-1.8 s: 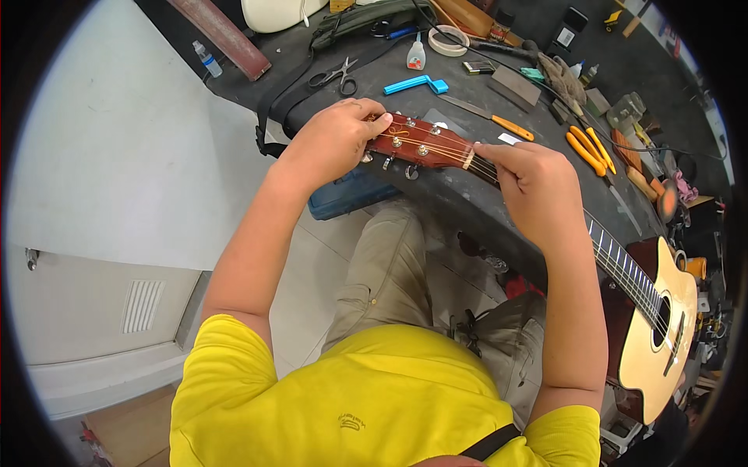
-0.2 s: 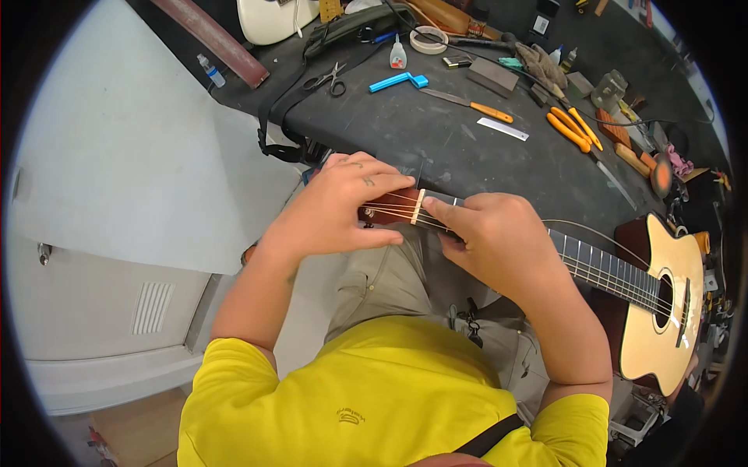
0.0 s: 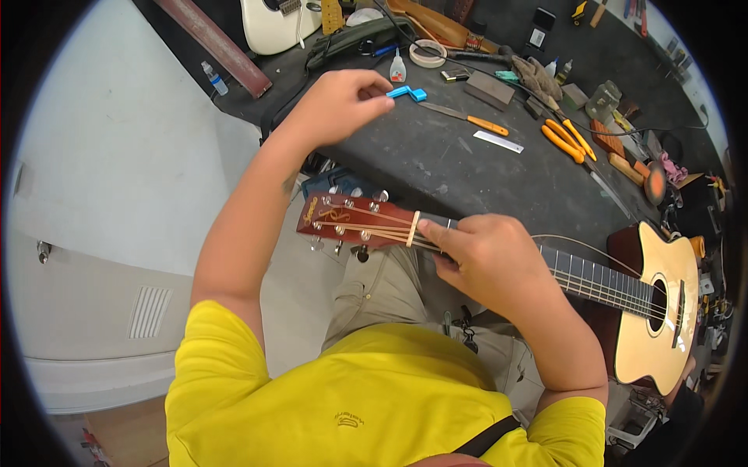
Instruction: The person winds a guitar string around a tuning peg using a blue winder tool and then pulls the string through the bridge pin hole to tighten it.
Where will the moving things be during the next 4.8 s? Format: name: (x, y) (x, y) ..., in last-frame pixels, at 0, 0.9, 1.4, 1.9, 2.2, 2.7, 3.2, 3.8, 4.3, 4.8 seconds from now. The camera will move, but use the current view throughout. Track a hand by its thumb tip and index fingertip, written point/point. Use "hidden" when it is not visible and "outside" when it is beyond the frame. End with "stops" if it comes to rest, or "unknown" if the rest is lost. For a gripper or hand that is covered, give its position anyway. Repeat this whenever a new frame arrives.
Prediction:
acoustic guitar: (602, 284) (561, 306) (561, 317) (559, 317) (558, 318) (558, 316) (562, 318) (565, 315) (567, 313) (567, 309)
blue string winder: (400, 92) (307, 208) (336, 236) (308, 224) (331, 239) (307, 245) (333, 252) (318, 243) (321, 253) (306, 241)
left hand: (387, 110)/(385, 94) (300, 180)/(315, 173) (338, 210)/(342, 199) (308, 195)/(318, 190) (343, 222)/(340, 211) (311, 241)/(308, 228) (331, 246)/(324, 238) (316, 239)/(322, 235) (317, 251)/(318, 245) (303, 239)/(306, 231)
right hand: (443, 257)/(427, 228) (452, 319)/(420, 292) (458, 337)/(423, 316) (458, 340)/(426, 317) (458, 343)/(425, 321) (461, 342)/(429, 320) (466, 340)/(431, 318) (464, 338)/(430, 314) (465, 337)/(432, 313) (466, 333)/(432, 306)

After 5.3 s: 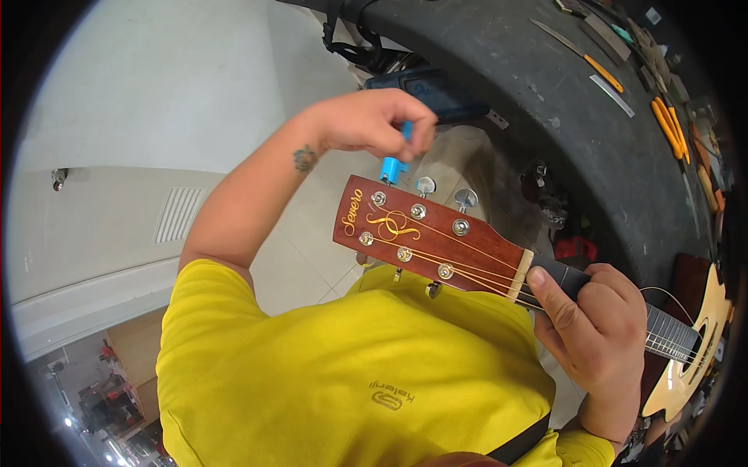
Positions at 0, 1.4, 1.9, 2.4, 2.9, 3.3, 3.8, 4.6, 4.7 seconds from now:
acoustic guitar: (663, 333) (667, 332) (671, 322) (674, 322) (675, 324) (675, 327) stops
blue string winder: (400, 158) (406, 155) (310, 194) (329, 204) (317, 154) (392, 95) (380, 134) (384, 132) (395, 124)
left hand: (399, 155)/(401, 146) (411, 161)/(411, 148) (352, 160)/(364, 162) (378, 170)/(383, 169) (349, 142)/(367, 111) (396, 95)/(435, 53) (388, 136)/(393, 131) (394, 125)/(398, 125) (409, 117)/(414, 118)
right hand: (553, 305)/(538, 267) (559, 300)/(543, 264) (564, 289)/(547, 252) (568, 282)/(551, 244) (567, 279)/(552, 241) (565, 288)/(549, 245) (564, 297)/(550, 254) (568, 304)/(558, 255) (569, 303)/(559, 256)

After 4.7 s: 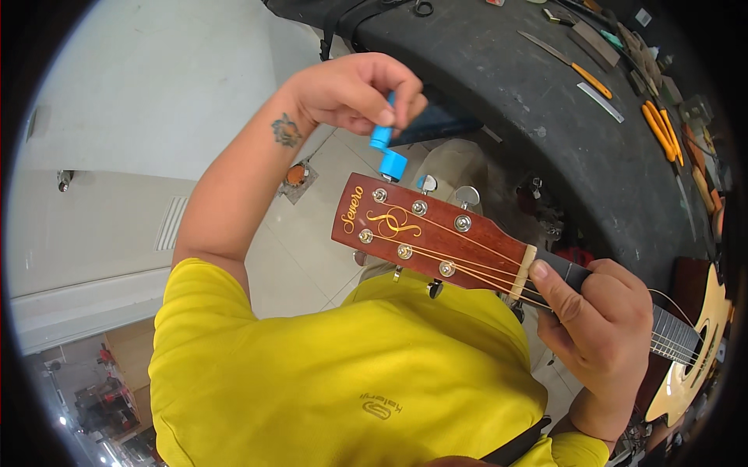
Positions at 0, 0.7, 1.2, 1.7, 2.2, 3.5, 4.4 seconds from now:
blue string winder: (382, 138) (312, 198) (329, 218) (313, 117) (426, 149) (372, 151) (376, 161)
left hand: (396, 131)/(401, 132) (339, 183)/(359, 184) (373, 185)/(374, 190) (327, 111)/(345, 79) (441, 146)/(461, 130) (381, 150)/(391, 151) (385, 155)/(392, 154)

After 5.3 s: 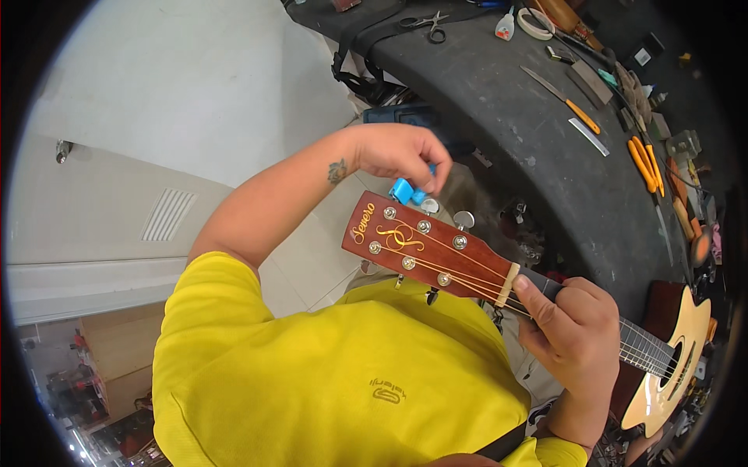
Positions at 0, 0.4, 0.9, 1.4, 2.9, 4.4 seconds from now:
blue string winder: (417, 190) (394, 178) (423, 176) (389, 160) (416, 167) (428, 161)
left hand: (424, 184)/(425, 185) (400, 176)/(401, 174) (426, 178)/(427, 170) (404, 161)/(408, 153) (418, 171)/(425, 165) (430, 168)/(434, 164)
right hand: (534, 318)/(522, 278) (532, 321)/(519, 279) (534, 317)/(523, 274) (537, 317)/(526, 272) (542, 306)/(529, 261) (542, 306)/(530, 260)

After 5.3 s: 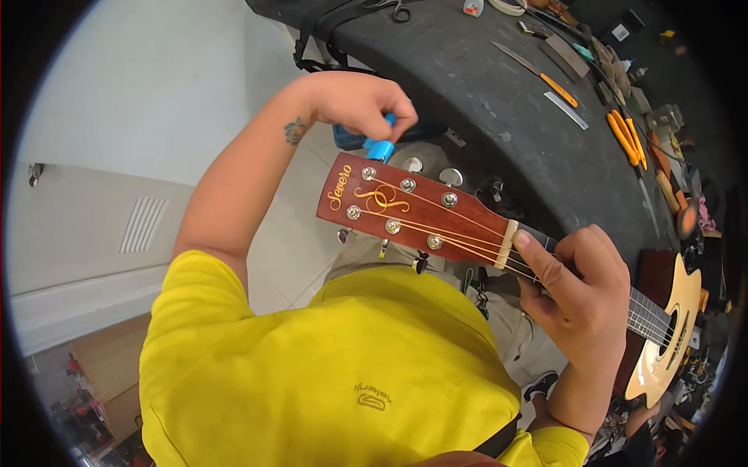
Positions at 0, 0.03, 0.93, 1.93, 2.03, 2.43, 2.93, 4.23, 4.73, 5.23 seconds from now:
acoustic guitar: (644, 315) (644, 317) (651, 316) (643, 308) (647, 308) (654, 305) (657, 302) (654, 299) (662, 284) (670, 256)
blue string winder: (378, 141) (376, 139) (394, 132) (402, 143) (384, 132) (412, 133) (385, 110) (380, 98) (397, 52) (369, 55)
left hand: (395, 150)/(388, 145) (389, 144)/(381, 139) (395, 134)/(390, 124) (405, 137)/(408, 134) (385, 133)/(386, 130) (425, 127)/(423, 124) (387, 103)/(393, 101) (389, 99)/(383, 91) (409, 30)/(411, 28) (434, 13)/outside
right hand: (536, 282)/(519, 234) (538, 281)/(524, 233) (505, 270)/(514, 253) (537, 280)/(557, 258) (542, 273)/(567, 258) (548, 262)/(579, 249) (553, 257)/(580, 245) (554, 244)/(586, 230) (563, 205)/(591, 186) (549, 127)/(574, 115)

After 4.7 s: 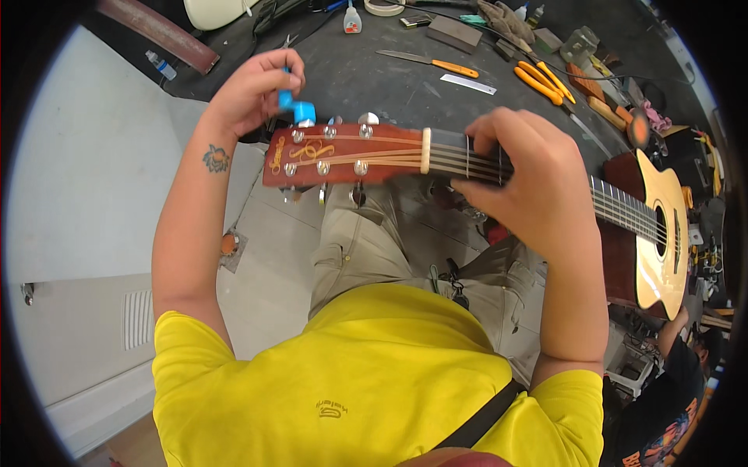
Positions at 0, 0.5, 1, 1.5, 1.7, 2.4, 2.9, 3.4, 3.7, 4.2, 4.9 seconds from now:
acoustic guitar: (617, 207) (610, 175) (607, 175) (598, 168) (598, 168) (598, 168) (601, 171) (612, 184) (616, 197) (610, 194) (608, 190)
blue string winder: (289, 100) (257, 119) (389, 147) (413, 151) (416, 148) (414, 169) (259, 45) (333, 68) (332, 86) (294, 83) (270, 85)
left hand: (291, 77)/(293, 74) (295, 59)/(292, 46) (408, 114)/(419, 82) (415, 120)/(427, 84) (417, 118)/(428, 83) (407, 131)/(426, 82) (296, 42)/(302, 37) (323, 87)/(310, 91) (314, 102)/(300, 106) (302, 109)/(307, 109) (287, 105)/(293, 109)
right hand: (474, 178)/(490, 148) (445, 109)/(462, 88) (507, 137)/(528, 121) (504, 134)/(511, 115) (505, 132)/(514, 114) (512, 152)/(524, 122) (519, 137)/(534, 125) (522, 155)/(545, 138) (519, 173)/(544, 155) (505, 175)/(532, 164) (501, 172)/(525, 161)

